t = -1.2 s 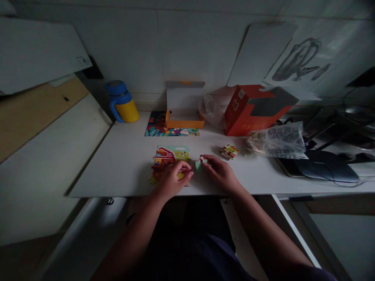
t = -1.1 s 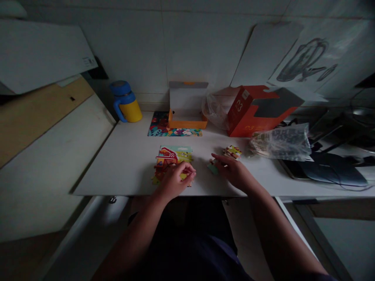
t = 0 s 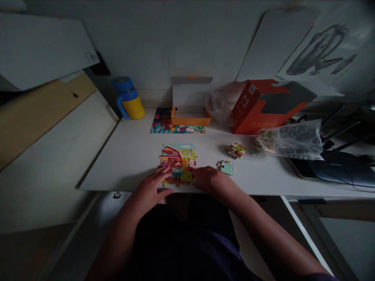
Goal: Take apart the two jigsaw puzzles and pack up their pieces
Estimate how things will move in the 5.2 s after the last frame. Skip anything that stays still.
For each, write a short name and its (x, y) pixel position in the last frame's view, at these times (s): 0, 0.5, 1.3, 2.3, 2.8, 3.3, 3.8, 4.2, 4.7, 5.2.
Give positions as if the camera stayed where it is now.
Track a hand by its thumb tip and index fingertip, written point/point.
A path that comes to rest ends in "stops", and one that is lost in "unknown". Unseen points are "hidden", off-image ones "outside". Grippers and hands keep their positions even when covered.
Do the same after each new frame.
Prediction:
lime and brown puzzle pieces: (188, 178) hidden hidden (197, 171) (191, 178) (190, 177) (194, 174) (198, 175) stops
left hand: (171, 189)/(173, 174) (174, 189)/(175, 175) (174, 187)/(175, 174) (177, 187)/(175, 182) (179, 184)/(179, 178) (186, 179)/(187, 171) (191, 174)/(186, 171) (194, 175)/(188, 175) stops
right hand: (197, 185)/(192, 181) (199, 179)/(192, 175) (184, 187)/(180, 177) (197, 181)/(201, 168) (199, 181)/(188, 175) (198, 178)/(186, 169) (202, 182)/(198, 168) (204, 182)/(203, 170) (204, 182)/(203, 172) (206, 186)/(204, 174)

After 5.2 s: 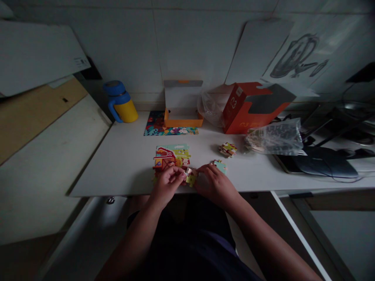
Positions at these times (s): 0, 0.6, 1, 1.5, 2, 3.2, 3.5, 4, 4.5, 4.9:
lime and brown puzzle pieces: (190, 176) (192, 177) (206, 171) (220, 164) (217, 169) (218, 165) stops
left hand: (185, 174)/(184, 174) (189, 180)/(185, 177) (188, 182)/(192, 180) (172, 181)/(175, 179) (158, 187)/(158, 174) (163, 187)/(162, 173) (163, 183)/(164, 172) (157, 183)/(165, 174) (153, 182)/(162, 172) (154, 179)/(162, 173)
right hand: (199, 185)/(197, 174) (199, 185)/(198, 174) (198, 183)/(193, 180) (227, 164)/(227, 163) (214, 169)/(211, 165) (182, 177)/(179, 172) (182, 177)/(180, 173) (183, 177)/(180, 172) (183, 177)/(180, 172) (182, 178)/(177, 169)

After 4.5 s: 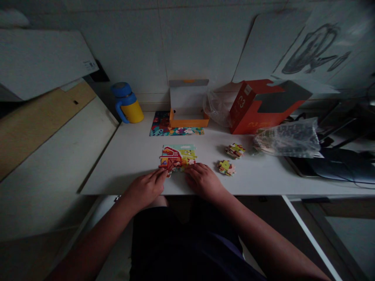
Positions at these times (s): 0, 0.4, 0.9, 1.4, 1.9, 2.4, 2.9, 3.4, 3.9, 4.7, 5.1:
farm jigsaw puzzle: (178, 159) (178, 159) (178, 159) (178, 159) (178, 159) (178, 159) (178, 159) (178, 170) (177, 168) stops
lime and orange corner puzzle piece: (167, 179) (167, 179) (167, 178) (170, 177) (202, 174) (227, 164) (226, 165) (226, 166) (226, 166) (226, 166) hidden
pink and yellow puzzle pieces: (190, 165) (190, 165) (190, 165) (190, 165) (190, 165) (190, 165) (190, 165) (191, 178) (187, 180) (193, 175) (225, 164)
left hand: (159, 182)/(168, 173) (160, 179)/(168, 173) (160, 182)/(168, 176) (165, 179)/(176, 177) (178, 179)/(185, 167) (177, 180)/(177, 164) (177, 180)/(177, 166) (177, 191)/(176, 182) (182, 187)/(186, 175) (188, 178)/(189, 176) (187, 185)/(188, 175)
right hand: (188, 178)/(185, 173) (187, 179)/(183, 169) (187, 179)/(183, 170) (187, 180)/(183, 169) (210, 176)/(207, 173) (236, 163)/(236, 159) (236, 163)/(237, 162) (195, 188)/(196, 174) (193, 186)/(193, 179) (199, 175)/(196, 175) (231, 162)/(232, 157)

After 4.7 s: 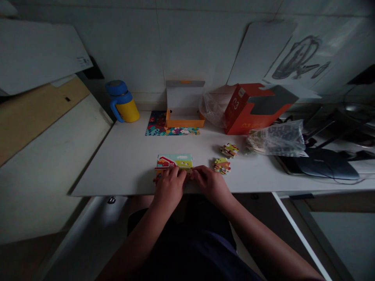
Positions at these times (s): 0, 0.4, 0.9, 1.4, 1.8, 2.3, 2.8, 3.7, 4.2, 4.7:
pink and yellow puzzle pieces: (190, 174) (220, 164) (220, 166) stops
right hand: (195, 174)/(192, 174) (226, 162)/(227, 157) (226, 161)/(227, 156) (217, 171)/(221, 158) (217, 171)/(221, 159) (225, 171)/(227, 164) (209, 170)/(209, 165) (194, 158)/(196, 151) (188, 160)/(187, 157) (192, 162)/(194, 167)

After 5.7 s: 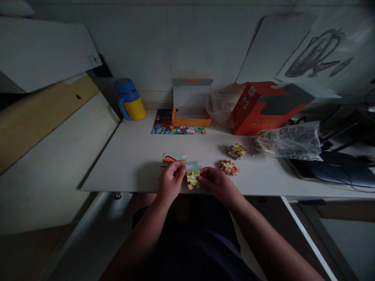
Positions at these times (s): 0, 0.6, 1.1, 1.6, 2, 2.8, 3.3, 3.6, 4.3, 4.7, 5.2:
yellow-green puzzle pieces: (193, 174) (197, 166) (198, 168) (217, 166) (230, 165) stops
sky and barn roof puzzle pieces: hidden hidden hidden (174, 159) (174, 159) (179, 159) (179, 156) (179, 158) (175, 153) (158, 146) (181, 148)
left hand: (186, 167)/(185, 163) (191, 172)/(189, 163) (194, 177)/(193, 165) (196, 181)/(198, 176) (199, 185)/(201, 185) (176, 163)/(176, 155) (180, 161)/(178, 156) (180, 163)/(178, 154) (180, 154)/(177, 152) (159, 140)/(158, 148) (181, 153)/(177, 153)
right hand: (198, 179)/(197, 177) (203, 169)/(204, 171) (203, 168)/(205, 165) unknown

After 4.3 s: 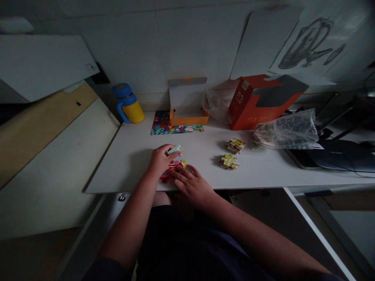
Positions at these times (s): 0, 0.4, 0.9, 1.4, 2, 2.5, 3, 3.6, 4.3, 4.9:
farm jigsaw puzzle: (174, 169) (174, 169) (174, 169) (174, 169) (174, 169) (174, 169) (174, 169) (174, 169) (174, 169) (184, 157)
sky and barn roof puzzle pieces: (174, 151) (157, 146) (179, 146) (176, 151) (191, 143) (200, 139) (193, 143) (186, 145) (183, 145) (199, 140)
red and yellow barn puzzle piece: (165, 169) (165, 169) (165, 169) (165, 169) (165, 169) (173, 157) (174, 155) (171, 149) (175, 146) hidden
left hand: (179, 152)/(176, 150) (157, 140)/(157, 148) (180, 151)/(176, 151) (170, 144)/(170, 142) (170, 146)/(174, 142) (182, 162)/(175, 152) (179, 157)/(179, 150) (170, 148)/(170, 140) (176, 148)/(177, 138) (186, 156)/(181, 147)
right hand: (176, 196)/(170, 181) (175, 181)/(172, 174) (181, 150)/(183, 152) (178, 156)/(181, 161) (193, 145)/(193, 149) (203, 141)/(200, 147) (196, 144)/(196, 151) (187, 149)/(189, 152) (184, 151)/(183, 154) (201, 143)/(199, 147)

